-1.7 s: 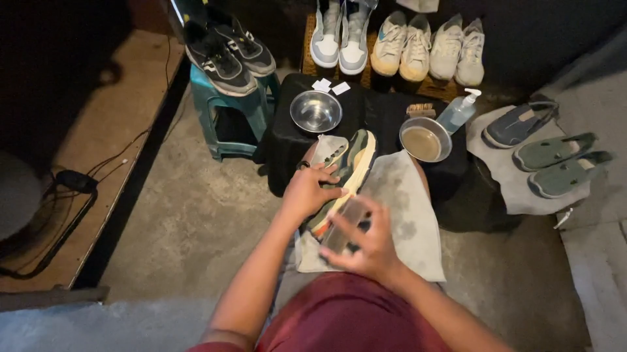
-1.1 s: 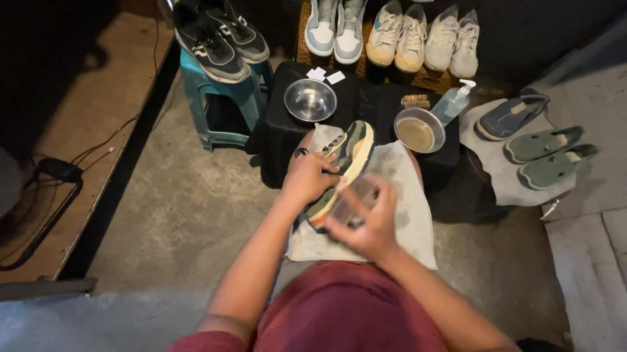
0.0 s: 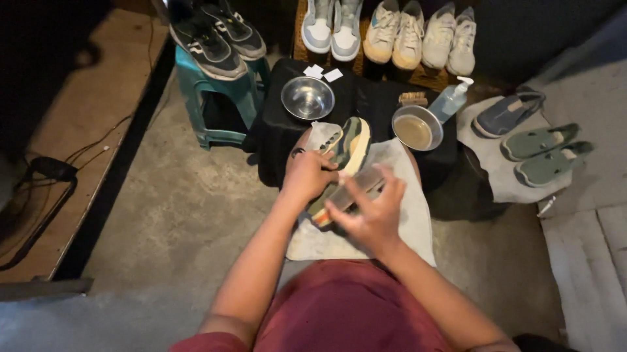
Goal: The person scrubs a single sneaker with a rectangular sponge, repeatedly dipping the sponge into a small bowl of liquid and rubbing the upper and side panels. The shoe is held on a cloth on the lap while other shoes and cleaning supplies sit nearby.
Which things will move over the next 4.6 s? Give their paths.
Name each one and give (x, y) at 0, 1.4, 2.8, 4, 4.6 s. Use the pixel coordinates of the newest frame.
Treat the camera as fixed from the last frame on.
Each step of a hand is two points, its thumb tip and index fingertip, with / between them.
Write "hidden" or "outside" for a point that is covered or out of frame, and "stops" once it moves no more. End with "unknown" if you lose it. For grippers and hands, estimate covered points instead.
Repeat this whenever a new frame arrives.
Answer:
rectangular dark scrubbing brush: (355, 194) (343, 209) (344, 216) (354, 192) (346, 192)
left hand: (338, 176)/(338, 166) (341, 174)/(341, 165) (338, 189)/(347, 182) (329, 178)/(340, 171) (331, 177)/(338, 174)
right hand: (328, 200)/(342, 174) (319, 227)/(326, 205) (322, 236)/(328, 209) (336, 208)/(342, 177) (327, 213)/(332, 179)

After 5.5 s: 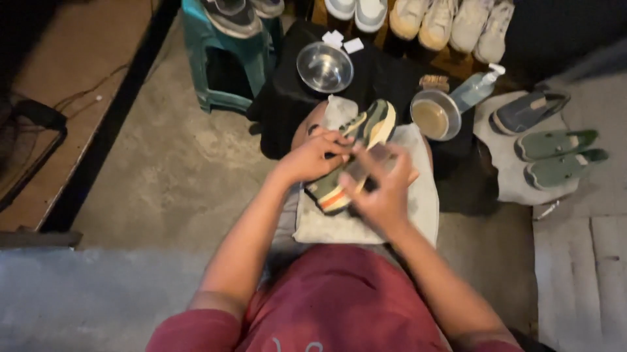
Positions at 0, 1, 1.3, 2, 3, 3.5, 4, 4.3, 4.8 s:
green and cream sneaker: (350, 156) (352, 157) (350, 156) (351, 155) (352, 155) (356, 158) (363, 154) stops
rectangular dark scrubbing brush: (368, 169) (363, 178) (370, 168) (352, 193) (366, 179) (403, 122) (411, 117) (405, 131) (407, 136)
left hand: (347, 161)/(354, 155) (348, 162)/(356, 155) (346, 158)/(354, 154) (347, 162)/(357, 155) (350, 165)/(354, 159) (351, 171)/(359, 166) (362, 177)/(365, 160) (361, 175)/(365, 157) (361, 179)/(369, 166)
right hand: (342, 180)/(356, 148) (337, 187)/(350, 157) (345, 177)/(362, 152) (327, 219)/(337, 181) (344, 201)/(357, 163) (380, 134)/(398, 103) (387, 130)/(407, 101) (379, 148)/(396, 116) (382, 155)/(398, 123)

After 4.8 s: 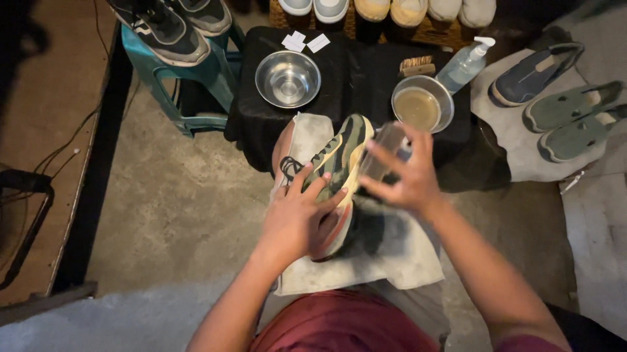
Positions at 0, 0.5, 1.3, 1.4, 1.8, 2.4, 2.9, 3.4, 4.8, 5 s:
green and cream sneaker: (336, 186) (327, 187) (322, 184) (326, 184) (327, 180) (329, 177) (325, 179) (327, 185) (328, 205) (326, 205)
rectangular dark scrubbing brush: (382, 155) (363, 161) (381, 123) (378, 137) (373, 99) (369, 98) (360, 114) (380, 118) (373, 203) (408, 146)
left hand: (336, 215)/(345, 197) (327, 212)/(336, 198) (342, 192)/(325, 195) (339, 195)/(329, 172) (338, 189)/(355, 163) (332, 183)/(351, 162) (331, 181)/(351, 164) (344, 200)/(350, 175) (344, 225)/(348, 213) (343, 223)/(348, 211)
right hand: (359, 179)/(367, 144) (339, 181)/(348, 150) (361, 148)/(369, 113) (359, 172)/(362, 134) (363, 116)/(361, 91) (357, 111)/(353, 94) (347, 138)/(343, 107) (369, 149)/(357, 117) (363, 252)/(350, 202) (382, 182)/(390, 128)

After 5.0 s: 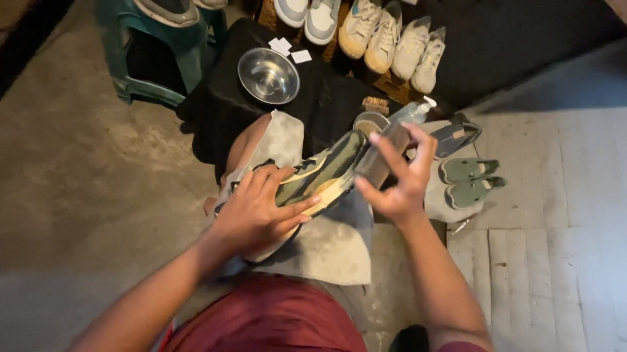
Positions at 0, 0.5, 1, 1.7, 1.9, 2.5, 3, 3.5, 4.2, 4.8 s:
rectangular dark scrubbing brush: (383, 156) (333, 207) (383, 163) (383, 179) (358, 195) (363, 192) (377, 171) (375, 166) (380, 202) (404, 182)
left hand: (309, 214)/(319, 202) (302, 213)/(305, 206) (308, 215)/(317, 205) (308, 217)/(319, 206) (307, 216)/(318, 205) (311, 220)/(323, 207) (307, 215)/(319, 203) (310, 211)/(319, 200) (308, 215)/(322, 205) (303, 215)/(316, 202)
right hand: (354, 183)/(372, 138) (312, 244)/(311, 204) (350, 181)/(371, 143) (350, 204)/(368, 161) (334, 230)/(337, 189) (336, 226)/(345, 182) (342, 194)/(366, 148) (335, 215)/(343, 177) (359, 252)/(368, 199) (443, 190)/(399, 156)

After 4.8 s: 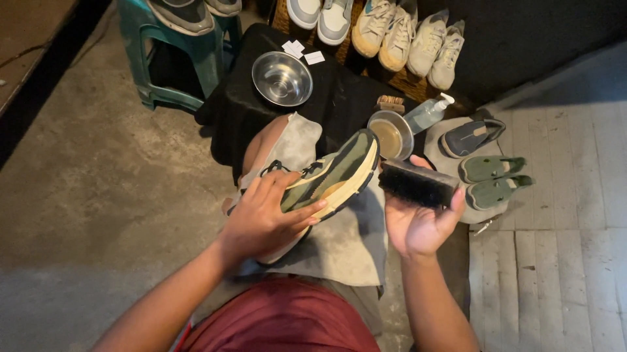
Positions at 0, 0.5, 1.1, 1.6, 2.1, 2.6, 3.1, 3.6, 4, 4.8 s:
green and cream sneaker: (308, 194) (310, 193) (313, 195) (313, 195) (313, 194) (313, 189) (325, 189) stops
rectangular dark scrubbing brush: (418, 184) (381, 196) (363, 198) (386, 175) (364, 207) (418, 144) (396, 184) (404, 192) (402, 191) (388, 184)
left hand: (315, 217)/(328, 205) (317, 218)/(331, 206) (321, 219)/(331, 209) (323, 219)/(333, 207) (323, 220)/(333, 207) (314, 215)/(332, 204) (314, 215)/(333, 205) (316, 218)/(340, 208) (322, 221)/(341, 206) (348, 210)/(367, 178)
right hand: (460, 192)/(413, 157) (348, 228)/(367, 181) (338, 231)/(348, 186) (351, 193)/(382, 152) (343, 239)/(350, 192) (443, 147)/(431, 124) (424, 203)/(402, 169) (433, 214)/(409, 175) (431, 214)/(407, 173) (404, 208)/(392, 175)

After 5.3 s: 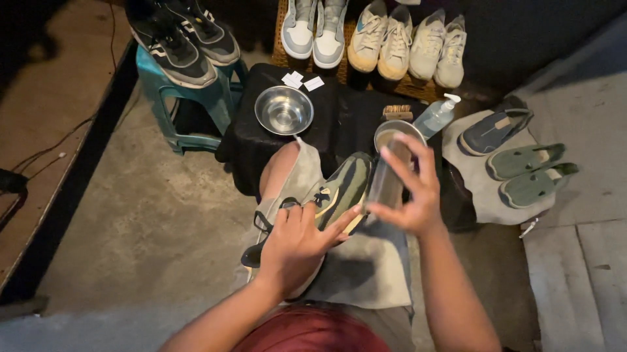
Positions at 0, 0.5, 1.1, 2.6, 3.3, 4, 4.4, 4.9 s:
green and cream sneaker: (318, 220) (313, 215) (314, 215) (307, 197) (305, 183) (304, 187) stops
rectangular dark scrubbing brush: (388, 177) (374, 165) (390, 179) (403, 144) (397, 144) (433, 107) (415, 123) (424, 122)
left hand: (352, 231)/(360, 207) (345, 225)/(349, 198) (342, 224)/(348, 195) (322, 196)/(323, 166) (318, 193)/(319, 163) stops
right hand: (367, 204)/(387, 152) (359, 193)/(367, 139) (422, 213)/(404, 151) (390, 152)/(407, 127) (385, 155)/(403, 128) (415, 129)/(456, 82) (399, 139)/(434, 102) (406, 128)/(448, 107)

